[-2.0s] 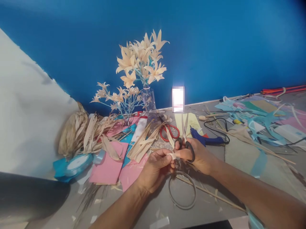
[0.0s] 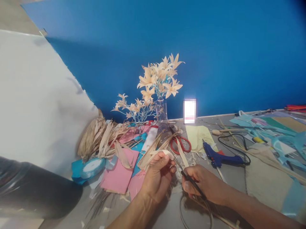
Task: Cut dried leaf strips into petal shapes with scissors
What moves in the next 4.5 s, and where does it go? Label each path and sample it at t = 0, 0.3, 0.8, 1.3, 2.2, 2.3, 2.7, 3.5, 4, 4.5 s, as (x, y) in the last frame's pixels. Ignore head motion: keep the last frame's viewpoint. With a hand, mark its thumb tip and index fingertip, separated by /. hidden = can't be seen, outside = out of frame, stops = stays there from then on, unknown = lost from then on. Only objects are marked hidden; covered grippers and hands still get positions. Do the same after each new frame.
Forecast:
black-handled scissors: (185, 174) (185, 174) (185, 176) (185, 175) (185, 177) (185, 178) (185, 177) (195, 159) (193, 160) (187, 165)
small dried leaf petal: (168, 154) (167, 154) (166, 154) (167, 158) (167, 158) (168, 159) (168, 158) (182, 167) (181, 167) (178, 165)
left hand: (169, 156)/(164, 158) (168, 156)/(164, 158) (169, 157)/(165, 160) (169, 161)/(166, 163) (170, 163)/(167, 164) (170, 163)/(167, 163) (170, 161)/(166, 162) (185, 169)/(180, 171) (183, 168)/(179, 172) (179, 164)/(174, 166)
right hand: (179, 189)/(191, 192) (180, 188)/(195, 196) (181, 189)/(198, 203) (183, 187)/(197, 204) (183, 190)/(201, 206) (183, 189)/(201, 206) (182, 189)/(200, 204) (185, 172)/(186, 167) (181, 174)/(187, 172) (181, 180)/(186, 181)

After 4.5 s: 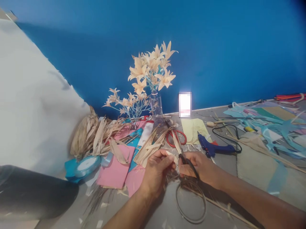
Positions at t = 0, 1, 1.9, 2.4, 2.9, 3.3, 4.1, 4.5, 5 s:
black-handled scissors: (183, 158) (187, 152) (180, 167) (180, 167) (180, 167) (183, 164) (184, 167) (184, 170) (183, 164)
small dried leaf petal: (174, 158) (177, 159) (166, 151) (167, 152) (166, 151) (164, 156) (165, 153) (163, 151) (163, 151)
left hand: (174, 157)/(170, 160) (178, 160)/(175, 162) (169, 152)/(166, 156) (170, 153)/(166, 157) (169, 153)/(166, 157) (166, 154)/(163, 157) (165, 153)/(162, 158) (164, 151)/(161, 154) (165, 151)/(162, 155)
right hand: (177, 172)/(182, 173) (180, 162)/(186, 169) (176, 176)/(192, 192) (176, 176)/(192, 193) (176, 177)/(191, 192) (179, 174)/(195, 189) (183, 182)/(197, 190) (182, 184)/(194, 189) (180, 174)/(194, 188)

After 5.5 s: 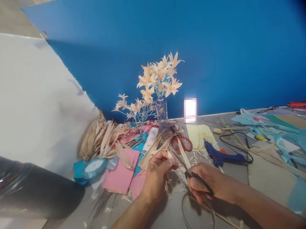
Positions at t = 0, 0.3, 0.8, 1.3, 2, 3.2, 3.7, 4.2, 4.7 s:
black-handled scissors: (188, 173) (188, 175) (188, 175) (188, 175) (189, 167) (199, 154) (200, 153) (197, 155) (211, 138)
small dried leaf petal: (170, 156) (172, 157) (172, 158) (173, 158) (176, 160) (188, 169) (188, 169) (187, 166) (175, 135)
left hand: (174, 160)/(171, 164) (174, 160)/(170, 162) (176, 161)/(172, 165) (176, 161)/(172, 164) (177, 162)/(175, 166) (190, 174)/(187, 176) (188, 173)/(186, 175) (188, 170)/(184, 174) (176, 139)/(174, 142)
right hand: (188, 184)/(201, 201) (188, 187)/(203, 207) (187, 186)/(203, 206) (187, 189)/(204, 206) (186, 175)/(195, 187) (189, 170)/(191, 164) (189, 168)/(191, 163) (188, 172)/(188, 164) (200, 144)/(199, 143)

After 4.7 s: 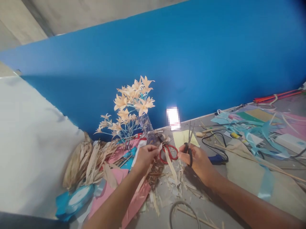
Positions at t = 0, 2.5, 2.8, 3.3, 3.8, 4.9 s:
black-handled scissors: (188, 146) (180, 163) (179, 161) (176, 160) (178, 168) (176, 173)
small dried leaf petal: hidden hidden hidden hidden (170, 182) (173, 194)
left hand: (161, 151)/(160, 154) (146, 193)/(150, 199) (145, 169)/(146, 172) (156, 176)/(163, 169) (168, 181)/(168, 186) (173, 188)/(167, 202)
right hand: (178, 154)/(180, 153) (173, 172)/(176, 172) (174, 172)/(177, 171) (168, 176)/(170, 171) (179, 180)/(176, 176) (175, 195)/(173, 186)

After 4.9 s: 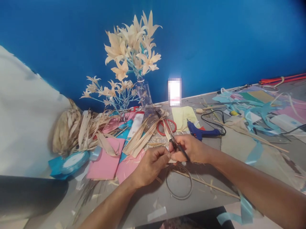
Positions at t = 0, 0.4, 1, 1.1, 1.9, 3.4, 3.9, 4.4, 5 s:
black-handled scissors: (175, 142) (176, 141) (179, 138) (181, 134) (190, 124) (179, 135) (179, 136) (178, 136) (177, 139)
left hand: (172, 154)/(165, 165) (174, 156)/(169, 168) (172, 156)/(167, 167) (168, 155)/(165, 166) (164, 151)/(163, 162) (169, 150)/(166, 162) (169, 152)/(163, 165) (174, 159)/(168, 164) (176, 161)/(171, 165)
right hand: (173, 160)/(171, 153) (176, 159)/(173, 155) (175, 160)/(174, 152) (180, 157)/(179, 149) (186, 145)/(184, 139) (169, 157)/(171, 148) (172, 158)/(172, 150) (176, 157)/(176, 153) (172, 159)/(172, 155)

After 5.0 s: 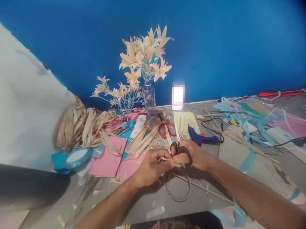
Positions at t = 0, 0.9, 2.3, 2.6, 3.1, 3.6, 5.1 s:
small dried leaf petal: (174, 163) (170, 154) (172, 158) (176, 159) (174, 160) (171, 156) (173, 151)
left hand: (178, 164)/(172, 168) (168, 150)/(170, 158) (173, 152)/(169, 158) (173, 155)/(170, 161) (174, 155)/(169, 160) (169, 152)/(166, 157) (171, 153)/(167, 157)
right hand: (173, 162)/(173, 158) (171, 155)/(173, 150) (174, 158)/(174, 152) (177, 156)/(178, 153) (173, 159)/(176, 156) (175, 155)/(175, 151) (173, 156)/(172, 151)

